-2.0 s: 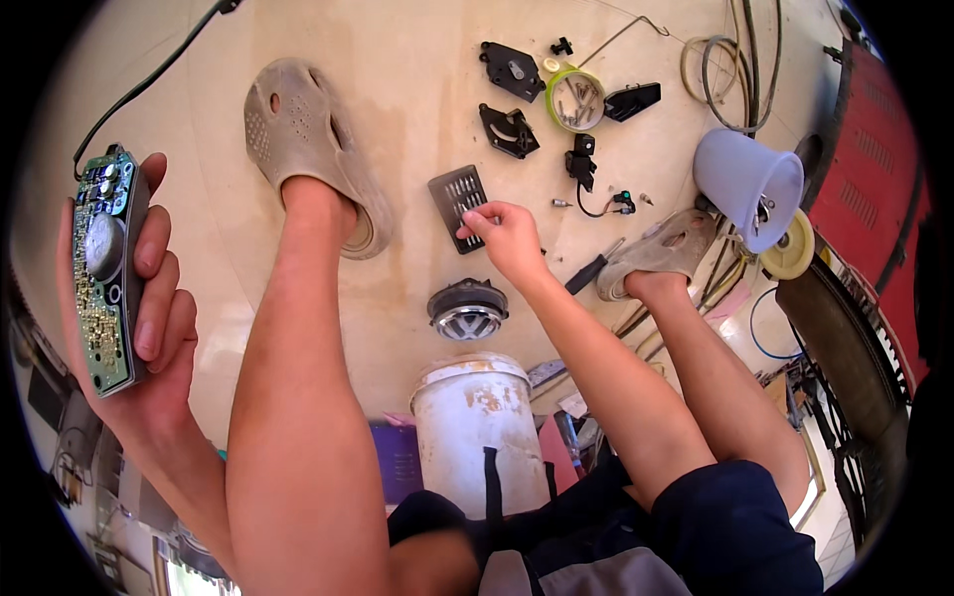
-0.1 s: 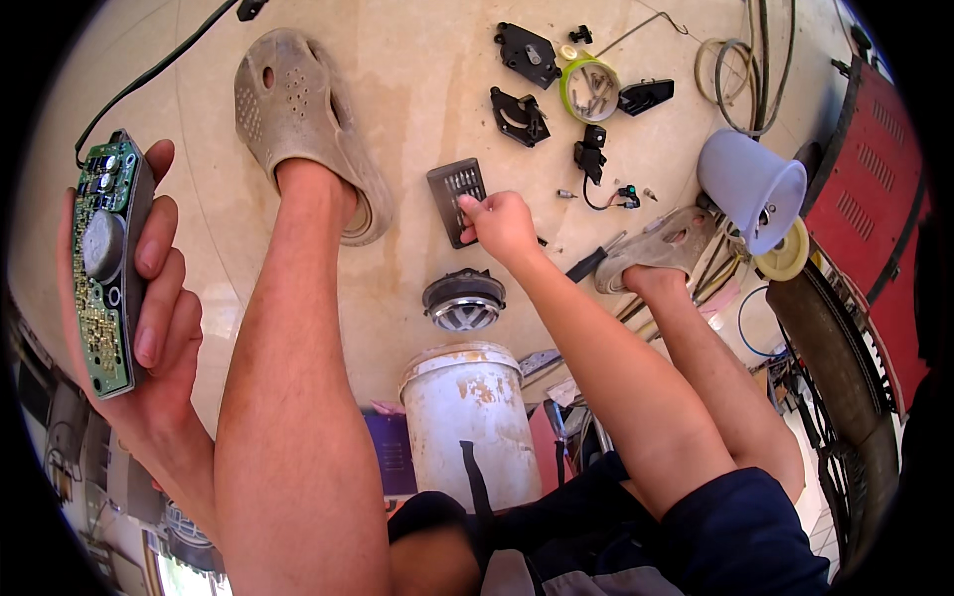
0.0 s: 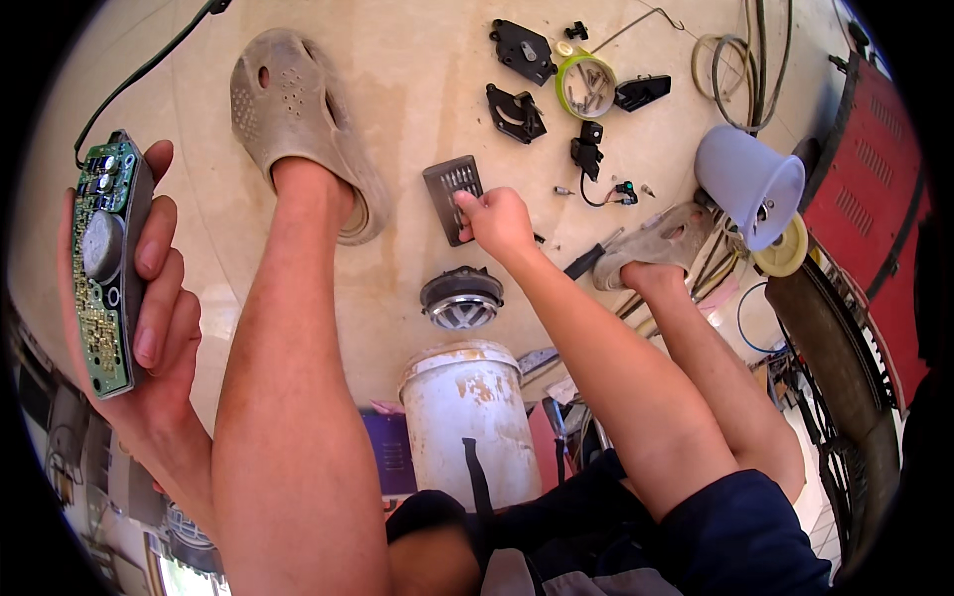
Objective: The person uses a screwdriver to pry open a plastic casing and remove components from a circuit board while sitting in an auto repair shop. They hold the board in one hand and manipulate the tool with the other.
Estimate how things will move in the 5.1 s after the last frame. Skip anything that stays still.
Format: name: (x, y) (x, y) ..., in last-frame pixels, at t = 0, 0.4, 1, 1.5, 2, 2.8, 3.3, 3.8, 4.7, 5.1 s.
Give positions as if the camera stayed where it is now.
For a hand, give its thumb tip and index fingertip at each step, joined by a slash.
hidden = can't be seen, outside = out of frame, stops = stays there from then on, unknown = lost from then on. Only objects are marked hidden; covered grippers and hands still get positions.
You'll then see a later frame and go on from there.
small metal screwdriver bit: hidden hidden hidden (455, 221) (427, 213) (436, 204) hidden hidden hidden hidden
right hand: (457, 195)/(470, 223) (461, 201)/(469, 222) (460, 198)/(468, 222) (455, 219)/(473, 236) (444, 231)/(455, 233) (439, 225)/(455, 223) (435, 216)/(451, 238) (548, 80)/(557, 74) (584, 65)/(588, 57) (566, 64)/(574, 64)

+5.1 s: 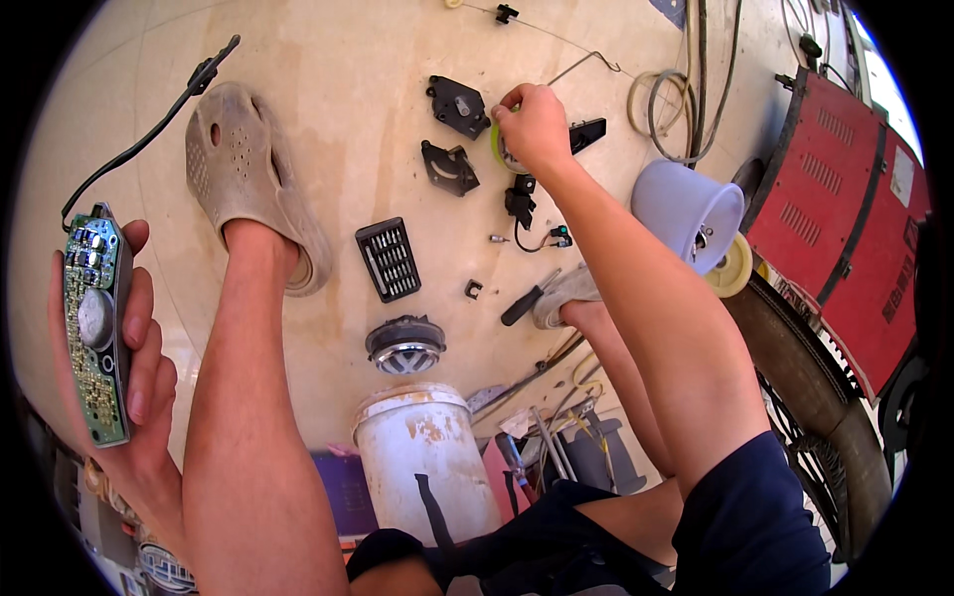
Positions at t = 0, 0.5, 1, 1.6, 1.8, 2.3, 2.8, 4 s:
green circuit board in metal casing with cable: (96, 331) (96, 332) hidden hidden hidden hidden hidden (882, 449)
right hand: (498, 113)/(507, 112) (576, 119)/(585, 161) (792, 318)/(771, 328) unknown

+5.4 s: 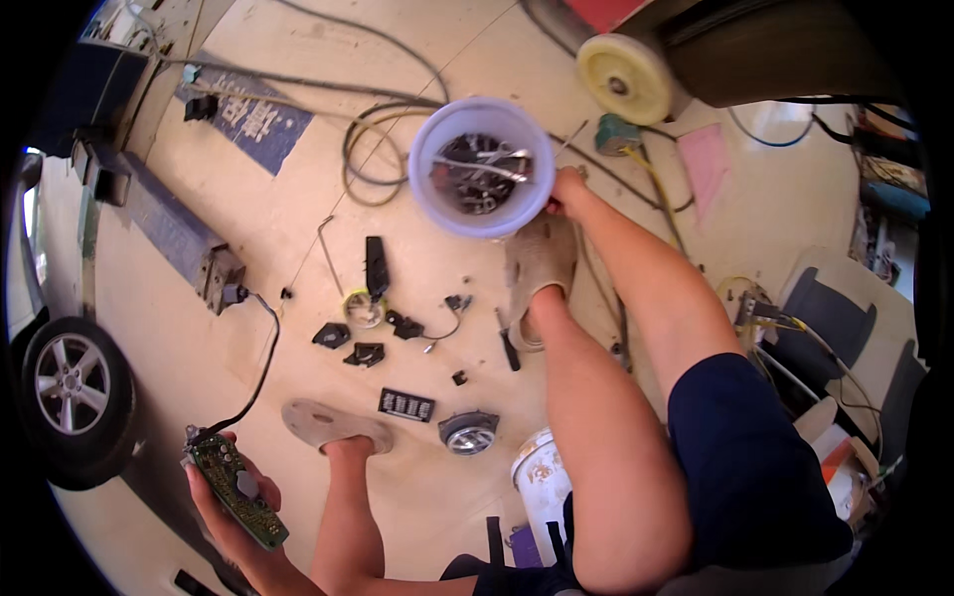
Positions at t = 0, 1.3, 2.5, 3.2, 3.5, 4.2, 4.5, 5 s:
green circuit board in metal casing with cable: (236, 487) (180, 564) (184, 547) (172, 521) (175, 514) (166, 508) (164, 510) (162, 515)
long flathead screwdriver with dark grey handle: (566, 149) (160, 532) (119, 469) (256, 547) (262, 550) (265, 538) (268, 541) (261, 545)
left hand: (184, 462)/(223, 434) (135, 537)/(135, 527) (141, 512)/(152, 517) (144, 499)/(146, 487) (138, 496)/(153, 475) (133, 490)/(144, 470) (132, 491)/(140, 471) (132, 498)/(135, 474)
right hand: (531, 176)/(536, 187) outside/(229, 578) (144, 526)/(141, 455) outside/(276, 576) outside/(280, 580) outside/(306, 563) outside/(313, 567) outside/(308, 562)

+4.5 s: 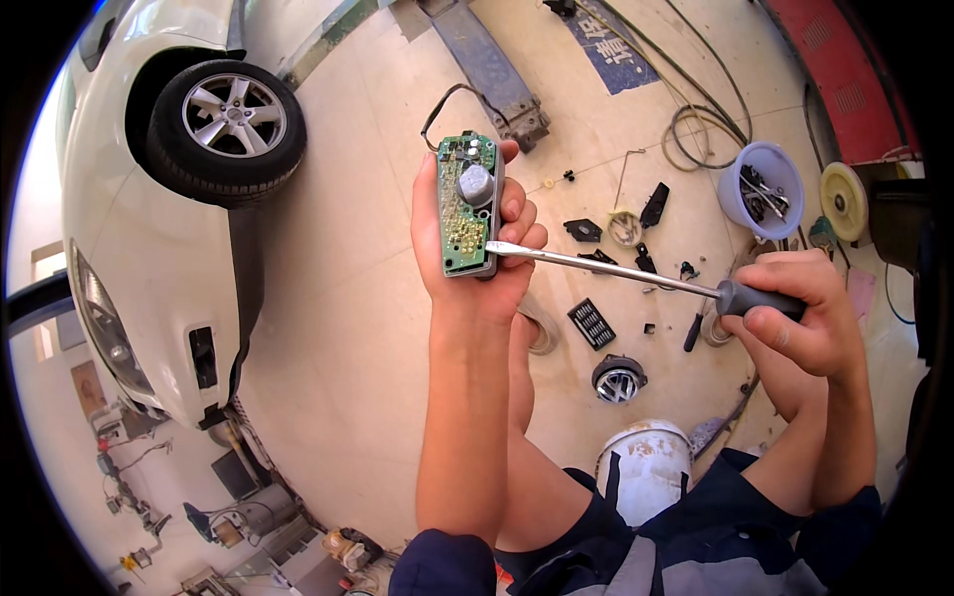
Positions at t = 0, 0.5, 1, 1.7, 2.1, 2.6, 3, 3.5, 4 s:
green circuit board in metal casing with cable: (470, 204) (455, 206) (461, 216) (479, 207) (478, 200) (465, 208) (460, 210) (454, 214) (489, 211)
long flathead screwdriver with dark grey handle: (653, 279) (630, 284) (669, 225) (676, 227) (653, 236) (641, 248) (625, 254) (618, 261) (655, 271)
left hand: (434, 160)/(516, 146) (420, 167)/(499, 143) (422, 165)/(513, 148) (425, 150)/(499, 142) (408, 161)/(479, 142) (393, 177)/(465, 147) (393, 184)/(474, 147) (394, 183)/(475, 146) (439, 145)/(527, 147)
right hand: (750, 329)/(740, 288) (723, 335)/(712, 297) (756, 283)/(752, 243) (757, 286)/(755, 245) (721, 301)/(726, 257) (708, 318)/(712, 274) (693, 327)/(700, 282) (687, 336)/(696, 289) (717, 337)/(718, 330)

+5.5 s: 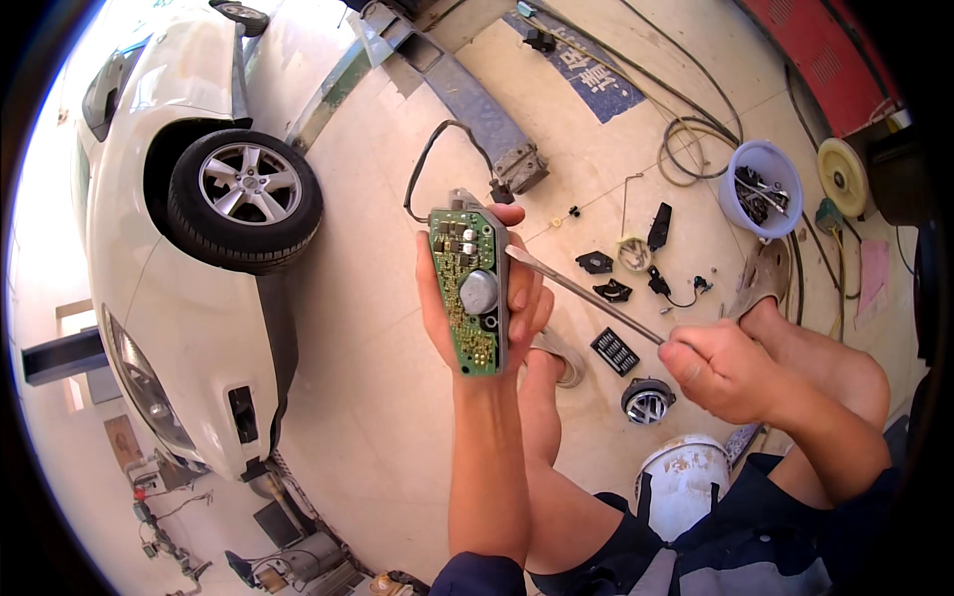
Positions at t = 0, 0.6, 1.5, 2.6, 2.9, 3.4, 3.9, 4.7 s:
green circuit board in metal casing with cable: (470, 288) (499, 303) (479, 319) (556, 378) (579, 401) (590, 418) stops
long flathead screwdriver with dark grey handle: (611, 310) (635, 265) (632, 299) (708, 342) (691, 383) (681, 413) (677, 414) (674, 428)
left hand: (414, 242)/(516, 206) (415, 257)/(505, 212) (417, 258)/(545, 246) (572, 318)/(594, 366) (601, 342)/(607, 394) (613, 375)/(617, 420) (598, 375)/(606, 410) (610, 379)/(612, 431)
right hand: (658, 360)/(682, 372) (685, 326)/(699, 335) (703, 337)/(712, 336) (759, 345)/(788, 329) (739, 378)/(767, 376) (733, 415)/(763, 402) (729, 415)/(753, 402) (739, 424)/(763, 403)

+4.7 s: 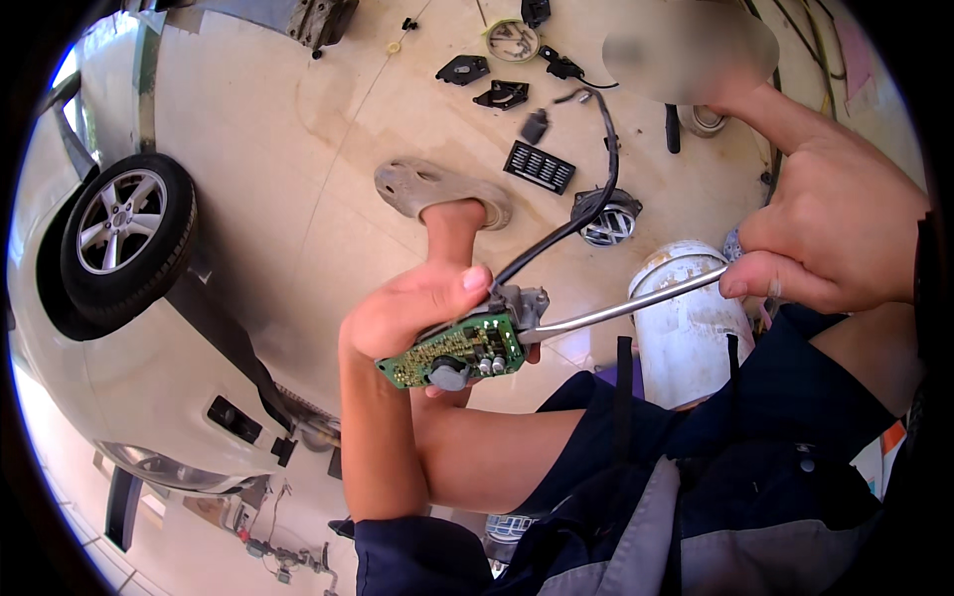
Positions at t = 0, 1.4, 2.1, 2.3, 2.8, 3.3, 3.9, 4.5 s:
green circuit board in metal casing with cable: (455, 350) (456, 317) (430, 309) (443, 308) (418, 312) (435, 316) (471, 308) (460, 322)
long flathead screwdriver with dark grey handle: (638, 304) (640, 265) (626, 250) (629, 244) (609, 274) (621, 277) (638, 258) (628, 279)
left hand: (472, 268)/(521, 345) (457, 225)/(518, 258) (418, 212)/(504, 258) (435, 212)/(499, 277) (405, 222)/(455, 221) (426, 223)/(480, 230) (477, 226)/(527, 272) (462, 226)/(522, 282)
right hand: (756, 294)/(790, 246) (743, 252)/(782, 232) (742, 241)/(781, 225) (742, 240)/(782, 222) (727, 265)/(780, 264) (729, 267)/(775, 262) (733, 258)/(777, 238) (732, 273)/(785, 259)

